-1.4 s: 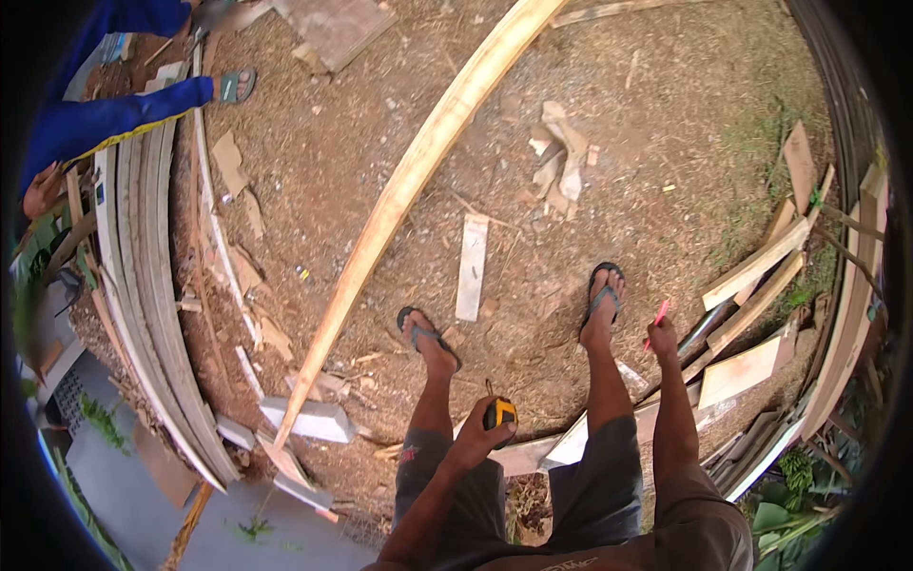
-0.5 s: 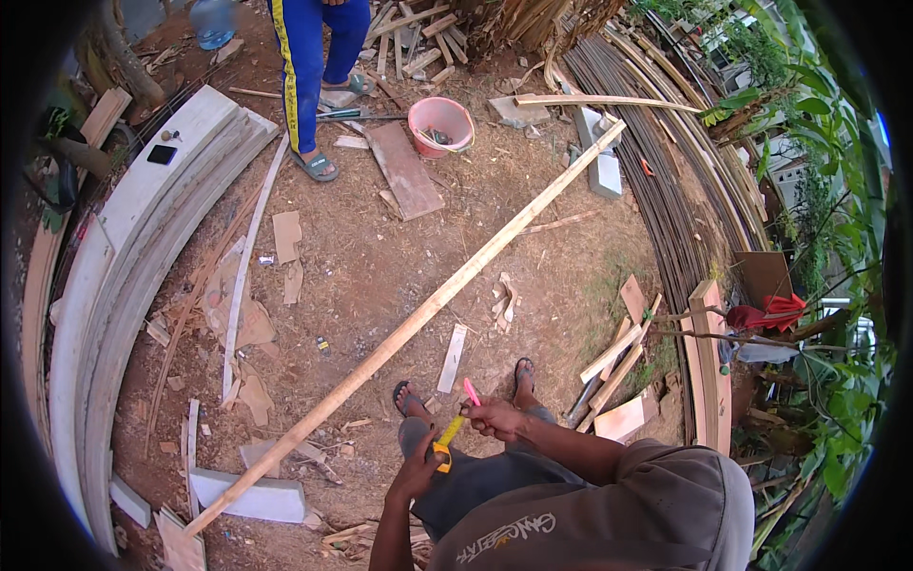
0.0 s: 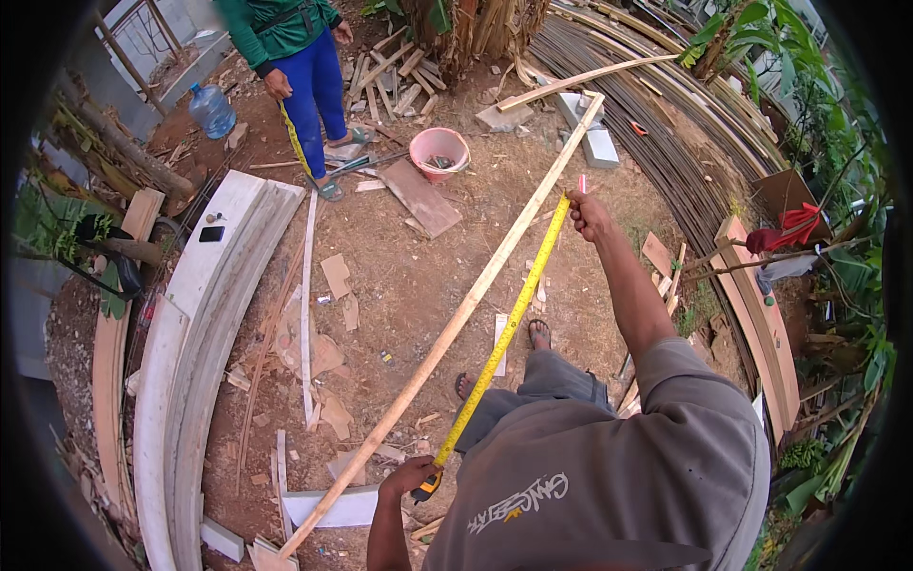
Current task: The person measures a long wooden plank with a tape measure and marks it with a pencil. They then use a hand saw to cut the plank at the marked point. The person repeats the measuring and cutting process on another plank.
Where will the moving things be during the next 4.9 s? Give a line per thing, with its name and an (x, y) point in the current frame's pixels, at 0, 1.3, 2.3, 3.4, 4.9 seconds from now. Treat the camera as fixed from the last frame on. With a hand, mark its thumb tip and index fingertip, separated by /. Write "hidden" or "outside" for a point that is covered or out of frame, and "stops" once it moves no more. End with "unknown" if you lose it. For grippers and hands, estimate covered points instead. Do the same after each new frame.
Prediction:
yellow and black tape measure: (427, 484) (522, 259) (532, 242) (520, 301) outside
pink pencil: (582, 190) (577, 166) (576, 154) (591, 245) (400, 538)
left hand: (438, 469)/(438, 474) (520, 262)/(516, 271) (527, 240)/(524, 251) (520, 284)/(517, 297) (323, 565)/(324, 568)
right hand: (570, 192)/(573, 201) (572, 165)/(569, 171) (571, 152)/(568, 157) (588, 256)/(586, 259) (404, 540)/(405, 531)

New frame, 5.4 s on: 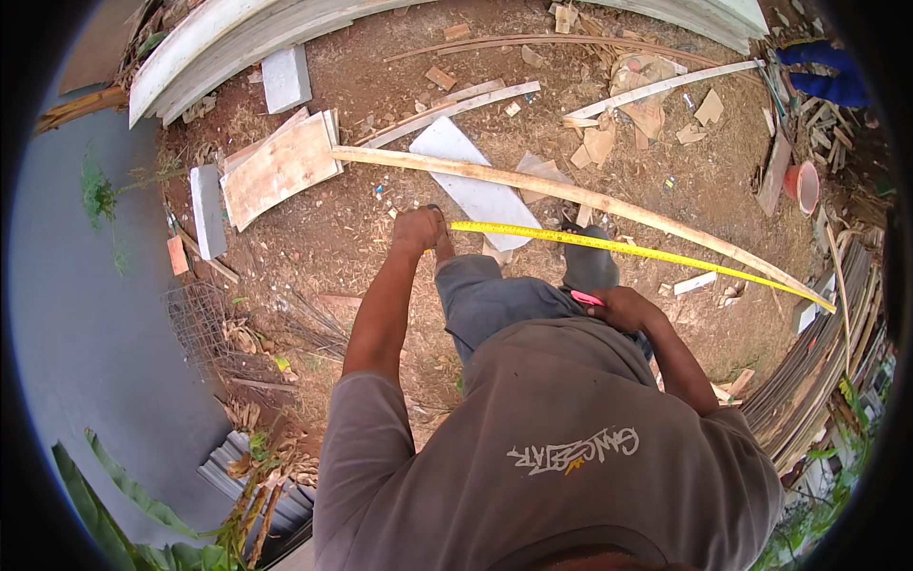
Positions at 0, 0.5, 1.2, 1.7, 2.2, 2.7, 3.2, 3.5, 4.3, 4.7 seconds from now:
yellow and black tape measure: (432, 221) (361, 204) (337, 191) (355, 172) (351, 156) (348, 158) (349, 164) stops
pink pencil: (586, 298) (433, 341) (386, 342) (451, 226) (445, 189) (435, 183) (396, 149) stops
left hand: (445, 223)/(436, 224) (369, 191)/(368, 190) (348, 180)/(347, 180) (371, 165)/(367, 165) (360, 155)/(354, 155) (356, 156)/(349, 156) stops
right hand: (589, 311)/(589, 303) (427, 351)/(436, 345) (378, 343)/(379, 346) (451, 216)/(442, 229) (440, 183)/(436, 191) (429, 178)/(426, 180) (387, 153)/(389, 151) (383, 158)/(388, 156) stops

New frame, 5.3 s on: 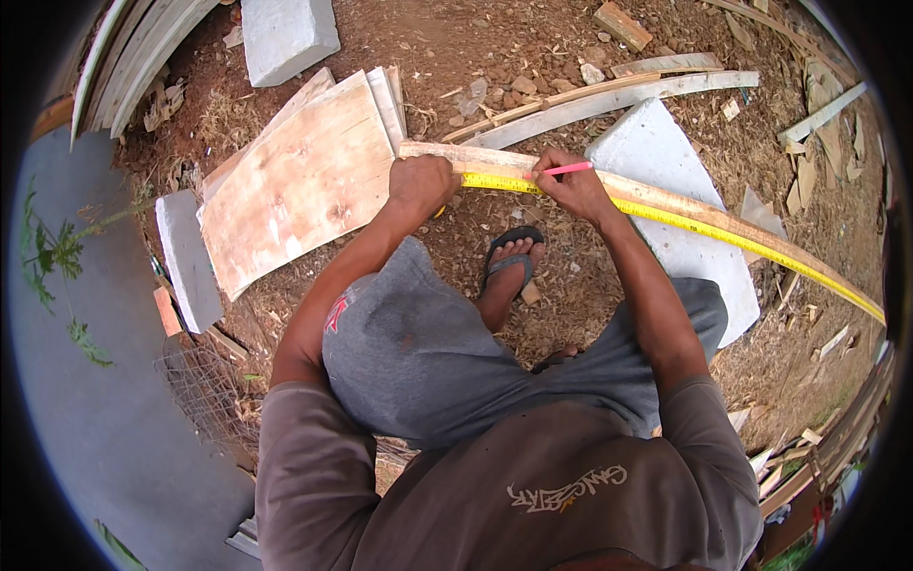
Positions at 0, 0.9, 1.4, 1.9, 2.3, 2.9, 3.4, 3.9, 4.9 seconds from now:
yellow and black tape measure: (439, 194) (438, 191) (418, 213) (666, 336) (667, 392) (663, 378) (664, 380) (664, 376) (664, 399)
pink pencil: (564, 168) (559, 166) (671, 253) (780, 360) (754, 394) (731, 386) (728, 385) (723, 386) (750, 422)
left hand: (458, 177)/(436, 182) (456, 176)/(435, 182) (479, 208)/(467, 215) (707, 335)/(686, 338) (707, 400)/(696, 395) (701, 387)/(686, 388) (702, 388)/(689, 387) (700, 383)/(688, 376) (697, 413)/(714, 359)
right hand: (533, 176)/(544, 176) (534, 172)/(541, 172) (653, 242)/(661, 232) (790, 347)/(788, 340) (771, 381)/(772, 367) (744, 373)/(745, 359) (742, 372)/(741, 358) (737, 369)/(734, 356) (766, 413)/(763, 386)

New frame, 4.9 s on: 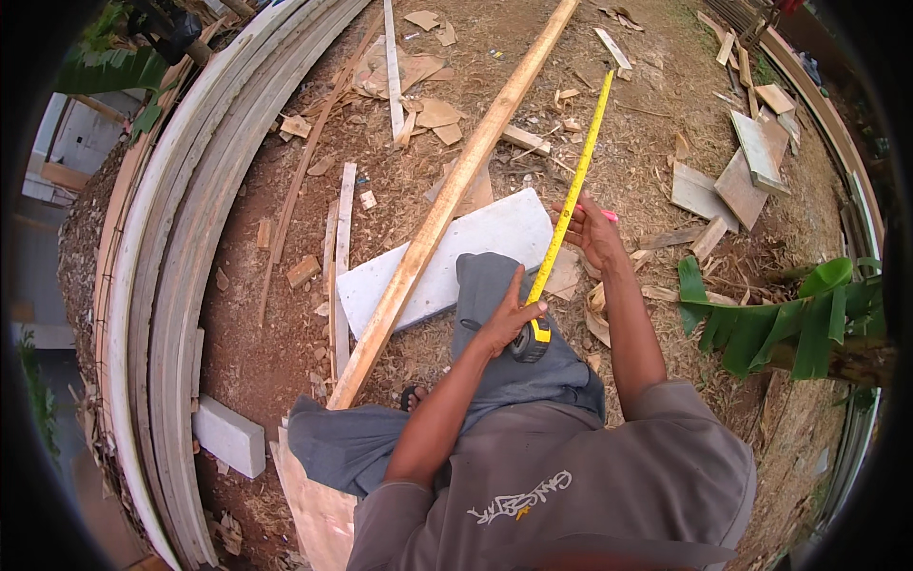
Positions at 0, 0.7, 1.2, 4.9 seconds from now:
yellow and black tape measure: (531, 338) (568, 295) hidden hidden
pink pencil: (601, 213) (593, 263) (571, 286) hidden
left hand: (546, 304)/(519, 272) (555, 264)/(511, 235) (372, 347)/(354, 313) outside
right hand: (582, 196)/(562, 200) (567, 260)/(560, 240) (562, 284)/(582, 269) unknown

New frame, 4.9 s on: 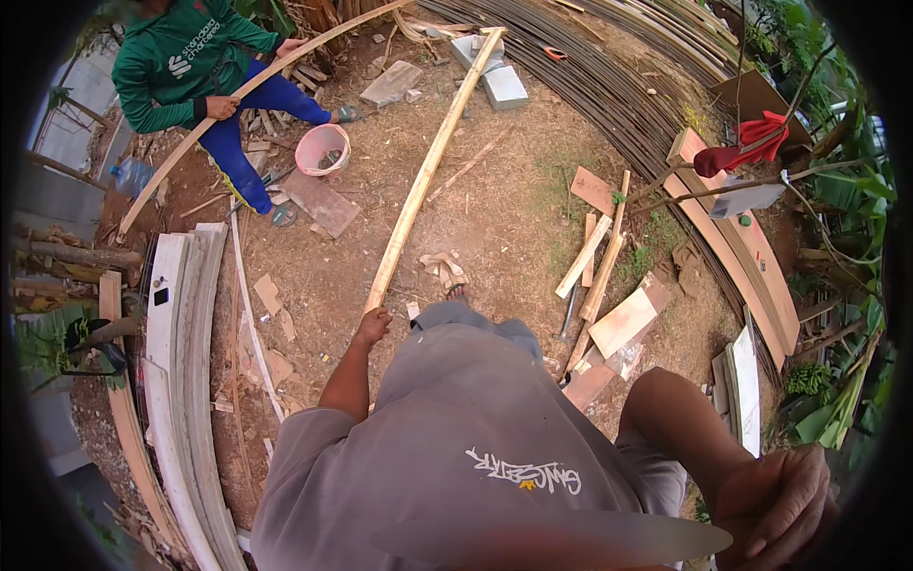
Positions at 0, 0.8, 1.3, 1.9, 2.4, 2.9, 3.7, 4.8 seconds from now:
long wooden plank: (245, 89) (245, 89) (245, 89) (245, 89) (245, 89) (245, 89) (386, 74) (426, 136)
left hand: (392, 316)/(388, 311) (437, 216)/(432, 221) (468, 132)/(462, 139) (450, 46)/(444, 51) (504, 135)/(501, 142) (328, 50)/(301, 71) (332, 34)/(334, 52) (424, 67)/(421, 72)

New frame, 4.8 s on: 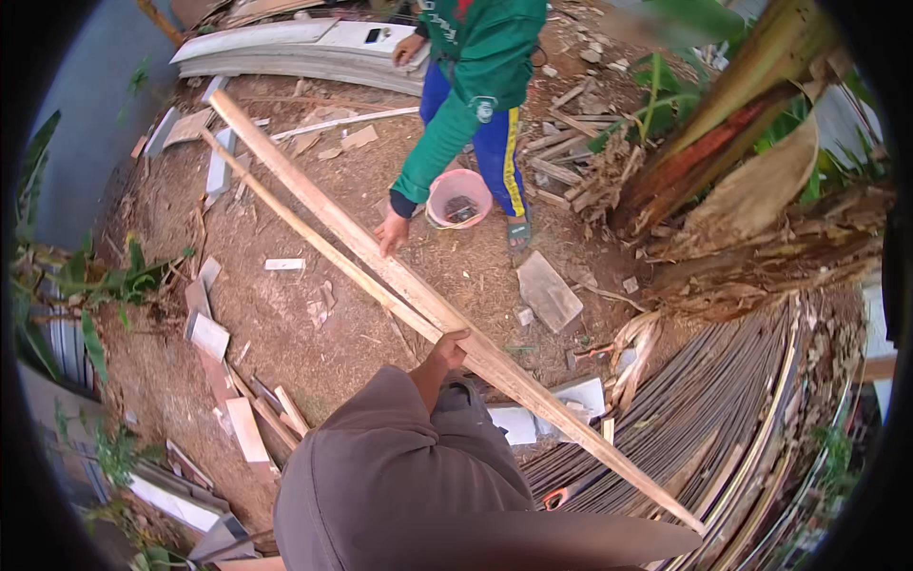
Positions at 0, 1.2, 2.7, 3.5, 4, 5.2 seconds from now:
long wooden plank: (445, 321) (403, 372) (453, 505) (348, 418) (352, 425) (492, 534)
left hand: (466, 331)/(470, 327) (427, 382)/(438, 376) (320, 419)/(327, 414) (284, 364)/(290, 348) (283, 371)/(297, 354) (302, 374)/(300, 331)
right hand: (528, 513)/(532, 508) (579, 483)/(564, 476) (545, 555)/(552, 524) (514, 519)/(522, 494) (510, 510)/(517, 490) (529, 564)/(548, 543)

